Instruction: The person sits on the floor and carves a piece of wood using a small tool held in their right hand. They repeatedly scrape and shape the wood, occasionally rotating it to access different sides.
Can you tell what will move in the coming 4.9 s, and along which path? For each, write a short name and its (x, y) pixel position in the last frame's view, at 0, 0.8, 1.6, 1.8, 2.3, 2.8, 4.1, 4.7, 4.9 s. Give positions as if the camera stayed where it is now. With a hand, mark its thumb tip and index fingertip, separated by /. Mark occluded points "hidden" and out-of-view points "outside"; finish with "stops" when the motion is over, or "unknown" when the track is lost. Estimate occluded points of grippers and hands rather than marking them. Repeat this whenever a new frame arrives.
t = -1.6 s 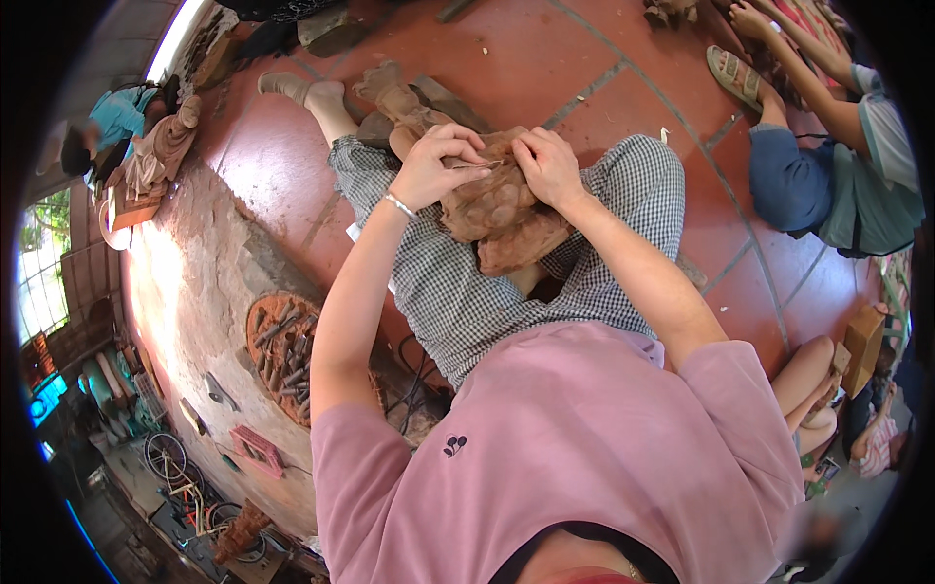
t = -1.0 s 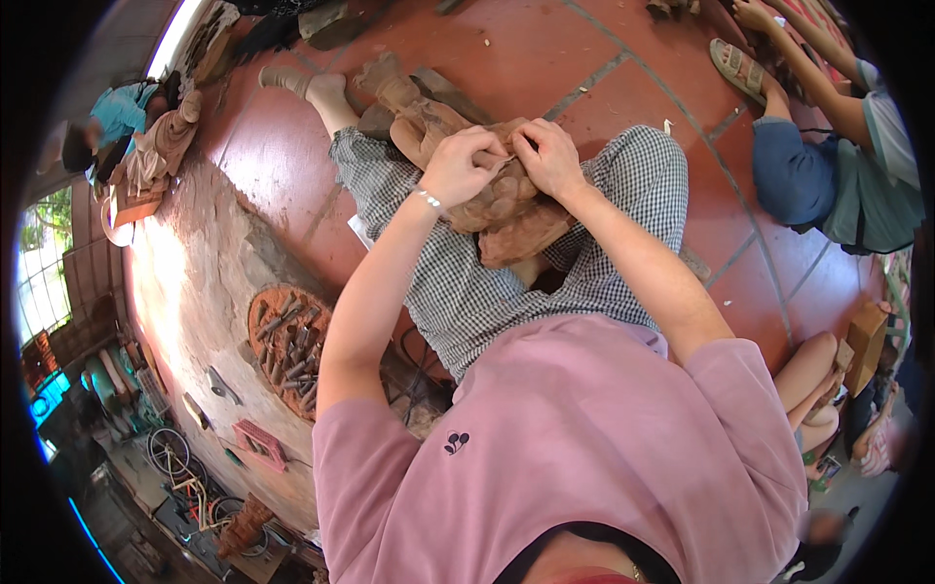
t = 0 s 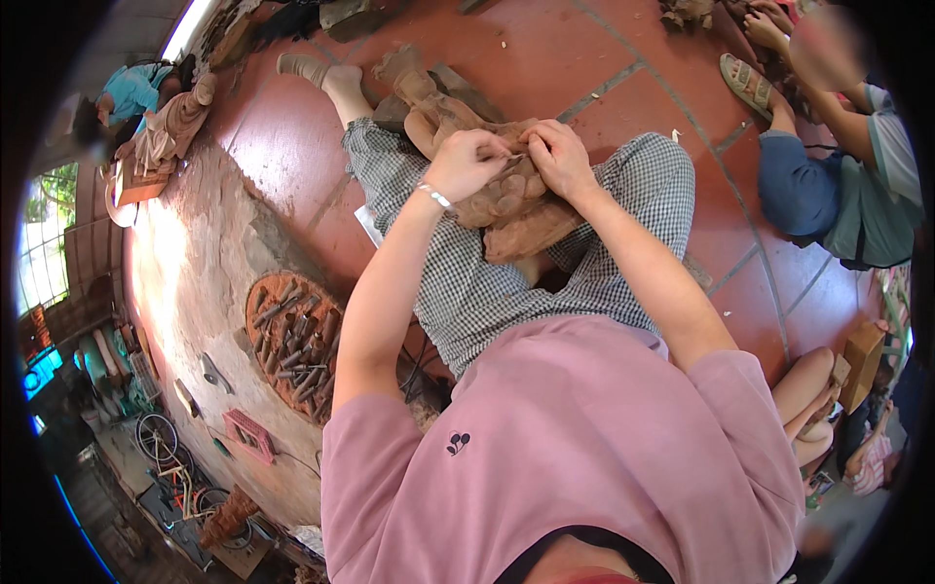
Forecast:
small piece of brown sandpaper: (500, 153) (508, 141) (476, 154) (507, 154) (465, 158) (466, 158) (454, 151) (480, 164) (446, 166)
left hand: (499, 158)/(499, 152) (506, 153)/(503, 144) (488, 163)/(492, 151) (520, 162)/(519, 152) (479, 166)/(481, 154) (475, 163)/(478, 148) (469, 159)/(464, 150) (495, 168)/(491, 160) (461, 171)/(450, 163)

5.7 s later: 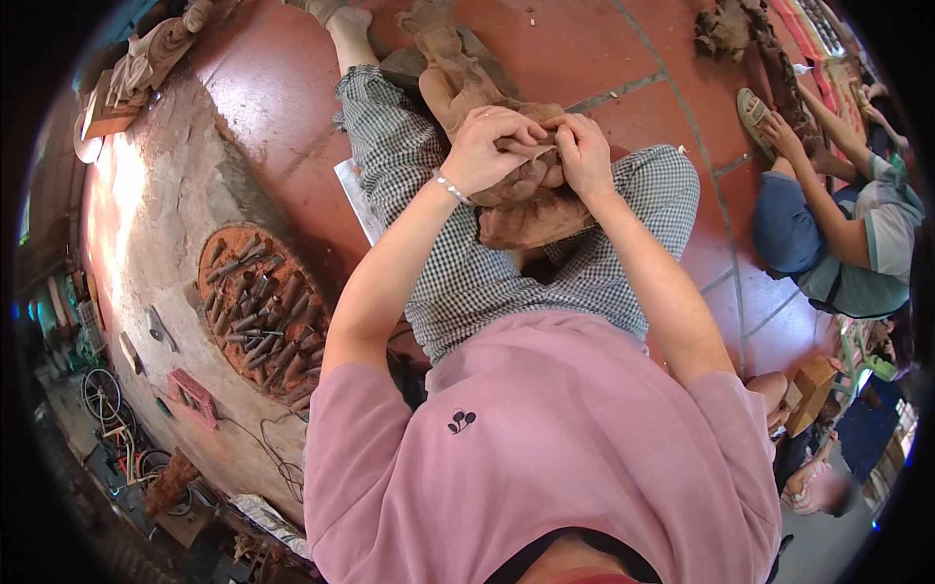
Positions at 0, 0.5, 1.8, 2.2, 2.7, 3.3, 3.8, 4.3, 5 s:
small piece of brown sandpaper: (529, 149) (528, 134) (520, 159) (479, 128) (506, 119) (520, 137) (537, 127) (551, 110) (496, 134)
left hand: (531, 151)/(522, 143) (533, 136)/(525, 135) (514, 162)/(524, 155) (487, 126)/(486, 121) (513, 120)/(508, 111) (514, 125)/(504, 94) (529, 134)/(534, 127) (467, 79)/(432, 67) (453, 59)/(436, 58)
right hand: (559, 128)/(552, 128) (561, 127)/(553, 126) (561, 125)/(552, 124) (562, 125)/(553, 124) (564, 121)/(556, 118) (531, 138)/(514, 107) (541, 126)/(538, 119) (560, 118)/(551, 102) (515, 133)/(502, 126)

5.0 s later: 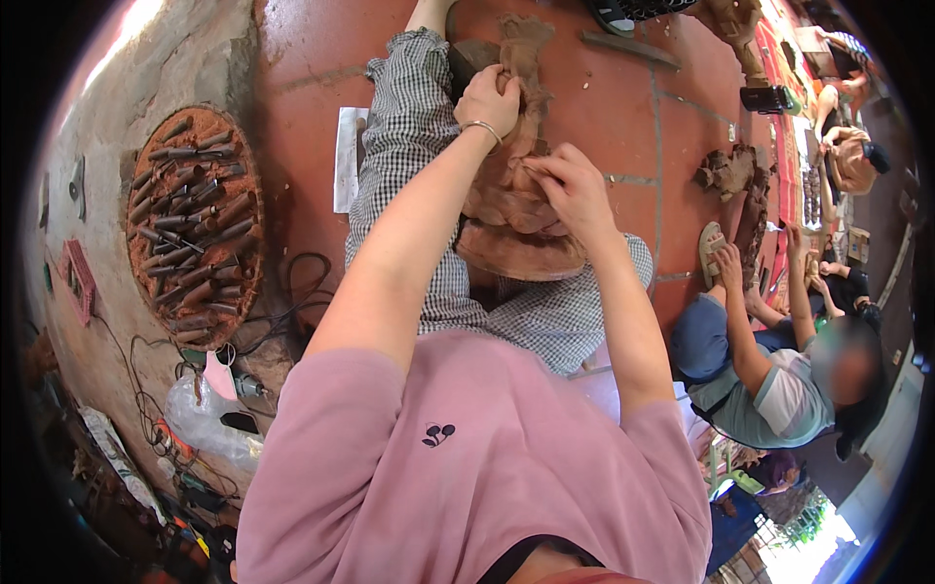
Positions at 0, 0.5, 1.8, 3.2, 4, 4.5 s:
small piece of brown sandpaper: (523, 166) (554, 180) (539, 185) (533, 175) (559, 181) (579, 195)
right hand: (539, 175)/(533, 163) (553, 193)/(546, 175) (550, 196)/(537, 176) (550, 188)/(536, 172) (564, 195)/(560, 174) (579, 202)/(582, 191)

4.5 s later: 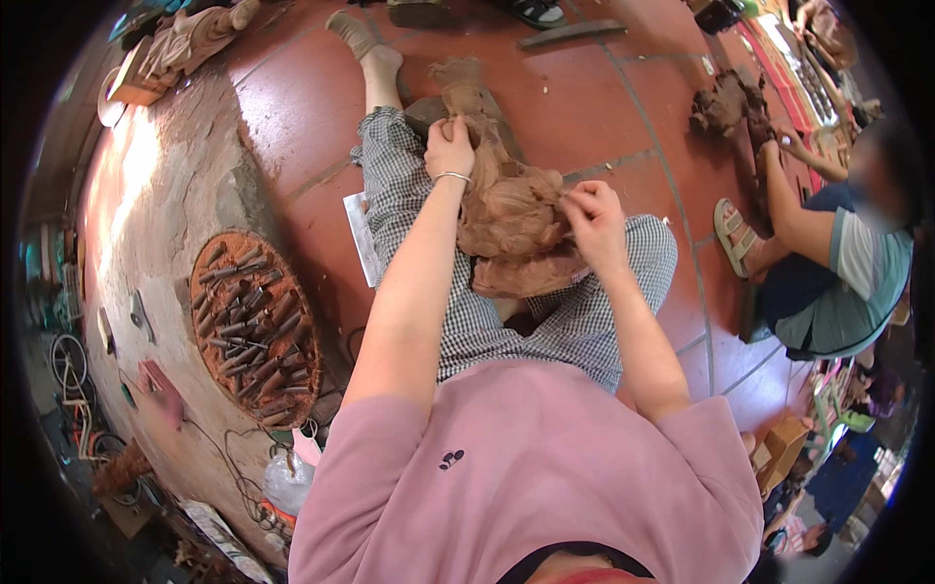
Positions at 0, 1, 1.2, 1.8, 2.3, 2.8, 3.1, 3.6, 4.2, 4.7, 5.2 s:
carved wooden statue: (501, 193) (502, 200) (505, 197) (507, 197) (515, 199) (519, 200) (513, 197) (500, 192) (502, 188) (493, 191) (493, 191)
small piece of brown sandpaper: (564, 196) (582, 227) (583, 225) (585, 225) (588, 227) (557, 256) (540, 264) (568, 211) (577, 208) (495, 176) (457, 138)
left hand: (460, 118)/(443, 120) (450, 118)/(432, 118) (475, 149)/(450, 131) (524, 190)/(507, 183) (496, 183)/(508, 177) (503, 192)/(504, 174) (483, 180)/(456, 160) (471, 159)/(464, 166) (456, 131)/(475, 140) (490, 171)/(491, 170) (465, 143)/(451, 148)
right hand: (566, 202)/(565, 191) (578, 230)/(574, 225) (578, 231)/(576, 225) (580, 229)/(577, 222) (586, 228)/(581, 220) (561, 268)/(561, 262) (547, 267)/(547, 262) (570, 222)/(570, 213) (576, 216)/(574, 208) (508, 193)/(502, 175) (493, 149)/(508, 129)

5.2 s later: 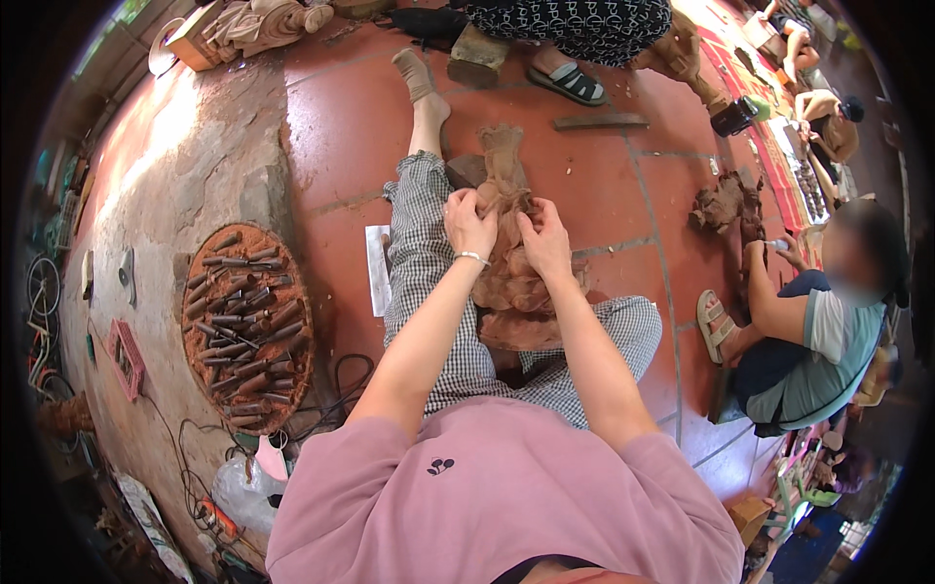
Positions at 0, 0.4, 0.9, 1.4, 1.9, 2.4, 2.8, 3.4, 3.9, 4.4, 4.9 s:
small piece of brown sandpaper: (488, 197) (488, 193) (488, 182) (485, 180) (480, 175) (472, 179) (466, 176) (486, 190) (481, 194) (482, 195) (472, 196)
left hand: (494, 203)/(481, 205) (495, 196)/(480, 201) (492, 186)/(480, 191) (488, 184)/(477, 193) (484, 178)/(474, 188) (472, 180)/(466, 191) (470, 179)/(461, 188) (491, 195)/(483, 196) (482, 191)/(475, 197) (489, 198)/(478, 204) (476, 201)/(472, 202)

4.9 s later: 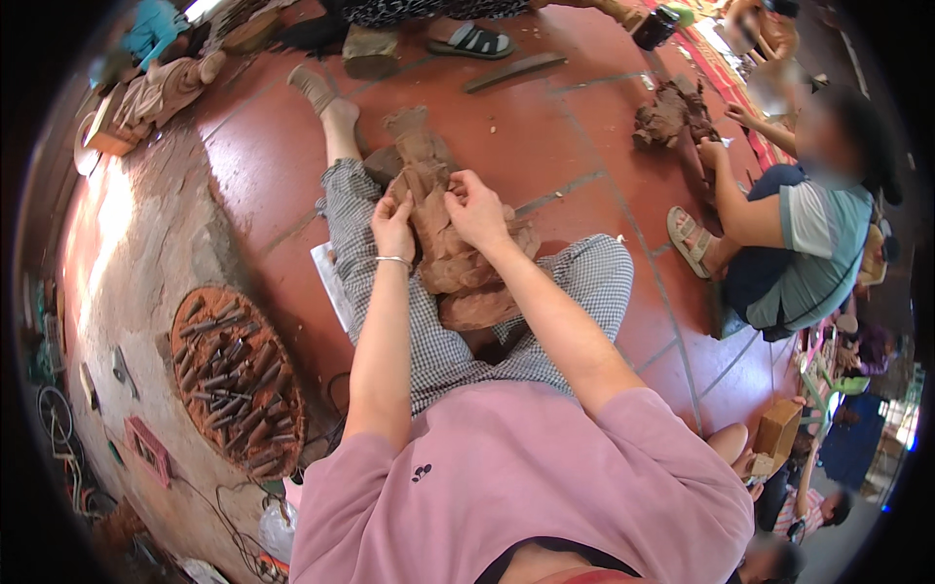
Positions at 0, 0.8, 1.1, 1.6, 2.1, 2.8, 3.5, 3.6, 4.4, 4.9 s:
carved wooden statue: (450, 231) (453, 231) (460, 227) (482, 216) (488, 217) (468, 227) (462, 227) (461, 227) (461, 224) (478, 217)
small piece of brown sandpaper: (400, 188) (395, 186) (404, 177) (416, 152) (414, 148) (420, 176) (404, 165) (390, 164) (351, 249) (419, 188)
left hand: (405, 192)/(402, 194) (403, 191)/(405, 186) (410, 185)/(410, 188) (426, 161)/(420, 168) (438, 164)/(425, 161) (428, 182)/(420, 191) (407, 167)/(402, 178) (400, 167)/(397, 179) (334, 252)/(343, 242) (423, 199)/(434, 188)
right hand: (448, 194)/(455, 178) (454, 191)/(462, 175) (459, 186)/(465, 173) (471, 176)/(476, 163) (473, 173)/(477, 159) (467, 185)/(472, 173) (462, 185)/(468, 173) (461, 184)/(468, 172) (443, 182)/(465, 168) (459, 176)/(470, 175)

